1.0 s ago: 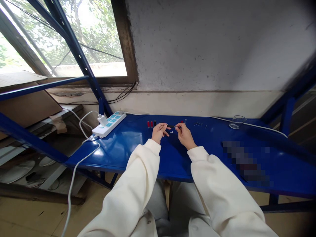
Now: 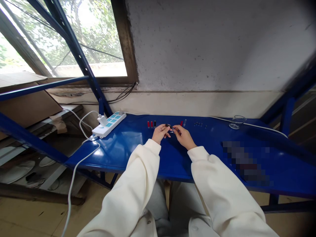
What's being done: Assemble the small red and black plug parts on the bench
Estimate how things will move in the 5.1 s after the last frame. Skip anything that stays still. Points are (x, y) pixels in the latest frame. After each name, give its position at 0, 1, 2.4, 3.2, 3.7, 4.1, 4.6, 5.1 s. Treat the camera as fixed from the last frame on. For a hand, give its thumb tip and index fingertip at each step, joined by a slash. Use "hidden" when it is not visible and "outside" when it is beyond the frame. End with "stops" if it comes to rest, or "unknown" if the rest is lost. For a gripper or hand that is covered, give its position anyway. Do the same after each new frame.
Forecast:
black plug sleeve: (167, 126) (166, 127) (179, 125) stops
black plug sleeve: (155, 124) (155, 124) (155, 124) (155, 124) (161, 124) (166, 125) (168, 128) (168, 127)
silver metal plug insert: (172, 128) (185, 127) (184, 126) (185, 127) hidden hidden hidden hidden
small dark red screwdriver: (178, 132) (189, 128) (188, 128) (188, 128) (184, 129) (183, 129) (181, 130) (179, 131)
left hand: (171, 127)/(170, 126) (171, 126)/(169, 129) (182, 128)/(180, 128) (170, 128)/(167, 118) (158, 125)/(156, 121) (163, 124)/(165, 124) stops
right hand: (175, 131)/(172, 128) (185, 128)/(185, 128) (185, 128)/(185, 129) (185, 129)/(187, 130) (181, 128)/(182, 132) (178, 125)/(179, 130) (175, 127)/(174, 132) (175, 128)/(173, 129)

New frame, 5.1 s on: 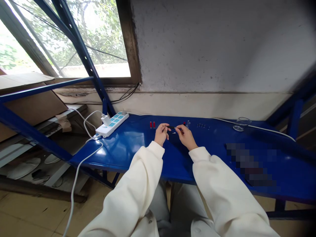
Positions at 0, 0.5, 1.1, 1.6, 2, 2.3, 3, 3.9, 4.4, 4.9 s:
black plug sleeve: (170, 128) (170, 128) (165, 125) (178, 130) (182, 129) stops
red plug sleeve: (154, 124) (154, 124) (154, 124) (154, 124) (154, 124) (154, 124) (154, 124) (165, 126) (171, 130) (170, 129)
silver metal plug insert: (174, 128) (174, 130) (173, 129) (188, 131) (187, 130) (187, 131) (187, 130) hidden hidden hidden
silver metal plug insert: hidden hidden hidden hidden hidden hidden hidden (168, 126) (171, 128) (175, 130)
small dark red screwdriver: (182, 132) (181, 133) (180, 133) (192, 132) (191, 131) (191, 131) (191, 131) (185, 132) (183, 132) (181, 132)
left hand: (168, 126)/(168, 126) (169, 126)/(169, 125) (169, 125)/(166, 126) (182, 133)/(180, 132) (184, 130)/(183, 130) (184, 131)/(182, 131) (179, 130)/(176, 125) (162, 125)/(163, 125) (170, 129)/(171, 128) (168, 127)/(169, 127)
right hand: (178, 129)/(176, 129) (175, 132)/(173, 130) (175, 133)/(174, 132) (189, 133)/(189, 133) (188, 131)/(188, 132) (188, 132)/(189, 132) (188, 132)/(190, 133) (179, 130)/(180, 132) (178, 129)/(178, 135) (177, 131)/(176, 129)

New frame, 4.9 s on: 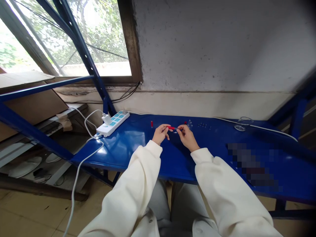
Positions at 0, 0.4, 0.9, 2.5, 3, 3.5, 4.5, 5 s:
red plug sleeve: (171, 128) (171, 128) (168, 126) (185, 131) stops
red plug sleeve: (152, 124) (152, 124) (152, 124) (152, 124) (150, 123) (161, 123) (171, 128) (183, 132)
silver metal plug insert: (176, 129) (175, 130) (179, 126) (189, 132) hidden hidden hidden hidden
silver metal plug insert: hidden hidden hidden hidden hidden hidden (175, 132) (190, 134)
small dark red screwdriver: (183, 132) (181, 134) (185, 132) (193, 134) (190, 135) (183, 136) (181, 135) (196, 135)
left hand: (170, 127)/(170, 126) (173, 130)/(172, 128) (170, 126)/(169, 127) (172, 125)/(164, 117) (157, 125)/(144, 120) (162, 122)/(161, 123) (171, 126)/(169, 127) (189, 134)/(186, 134)
right hand: (178, 130)/(177, 128) (177, 132)/(174, 130) (181, 130)/(180, 130) (189, 134)/(193, 134) (184, 132)/(188, 139) (178, 133)/(180, 137) (177, 134)/(176, 133) (192, 136)/(193, 137)

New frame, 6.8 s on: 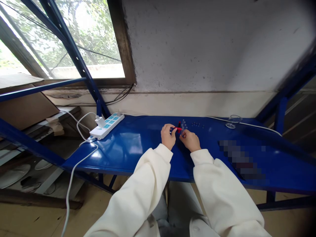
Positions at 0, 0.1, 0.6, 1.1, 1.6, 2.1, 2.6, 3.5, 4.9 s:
red plug sleeve: (179, 130) (179, 130) (181, 128) (180, 130) (178, 130) (152, 122) (147, 126) stops
small dark red screwdriver: (184, 136) (184, 136) (183, 135) (184, 133) (182, 135) (181, 135) (181, 135) (183, 134) (192, 131)
left hand: (175, 129)/(175, 128) (175, 129)/(175, 128) (179, 130)/(182, 125) (180, 131)/(181, 129) (178, 129)/(178, 129) (152, 120)/(152, 120) (147, 124)/(147, 124) (146, 125)/(147, 124) (177, 134)/(182, 127)
right hand: (181, 136)/(183, 136) (181, 136)/(182, 137) (180, 136)/(181, 136) (180, 132)/(181, 133) (178, 133)/(180, 135) (176, 134)/(176, 133) (177, 134)/(176, 134) (179, 132)/(178, 132) (192, 132)/(190, 131)

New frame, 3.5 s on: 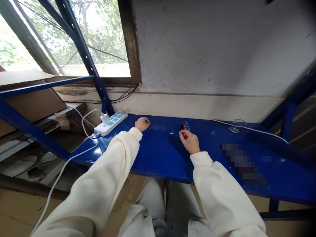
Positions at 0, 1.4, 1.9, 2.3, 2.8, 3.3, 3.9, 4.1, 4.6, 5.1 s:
red plug sleeve: hidden hidden (180, 132) (178, 130) (179, 130) (179, 130) (180, 132) (179, 132) (177, 133) (156, 122)
small dark red screwdriver: (185, 136) (194, 133) (191, 135) (190, 134) (186, 135) (185, 135) (184, 134) (183, 135) (181, 137) (180, 136)
left hand: (149, 124)/(149, 123) (179, 135)/(184, 128) (178, 132)/(179, 133) (175, 130)/(175, 130) (175, 130)/(175, 130) (175, 130)/(175, 130) (179, 133)/(182, 129) (179, 132)/(180, 131) (176, 133)/(177, 133) (155, 120)/(156, 120)
right hand: (181, 133)/(180, 133) (194, 134)/(192, 133) (190, 136)/(189, 134) (187, 135)/(188, 135) (184, 135)/(184, 136) (183, 136)/(184, 137) (180, 134)/(182, 134) (179, 134)/(180, 135) (177, 136)/(179, 138) (176, 135)/(176, 135)

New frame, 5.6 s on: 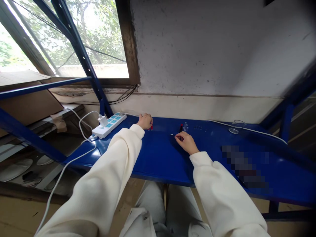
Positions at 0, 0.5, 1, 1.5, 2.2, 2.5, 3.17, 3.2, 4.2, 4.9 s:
black plug sleeve: (181, 130) (181, 130) (181, 130) (178, 128) (174, 126) (170, 130) (171, 131) (171, 131) (176, 131) (176, 132)
small dark red screwdriver: (180, 138) (180, 138) (188, 135) (191, 135) (188, 134) (187, 134) (187, 134) (186, 134) (182, 134) (181, 134)
left hand: (151, 125)/(151, 125) (151, 125)/(152, 125) (158, 119)/(160, 117) (180, 136)/(184, 127) (171, 128)/(172, 127) (170, 131)/(169, 130) (170, 131)/(169, 130) (170, 131)/(169, 130) (175, 136)/(177, 127) (174, 134)/(175, 132)
right hand: (176, 137)/(175, 138) (177, 137)/(176, 138) (184, 131)/(183, 134) (189, 135)/(191, 132) (186, 134)/(187, 133) (185, 134)/(187, 134) (184, 134)/(185, 134) (184, 134)/(184, 134) (180, 135)/(180, 134) (179, 134)/(177, 130)

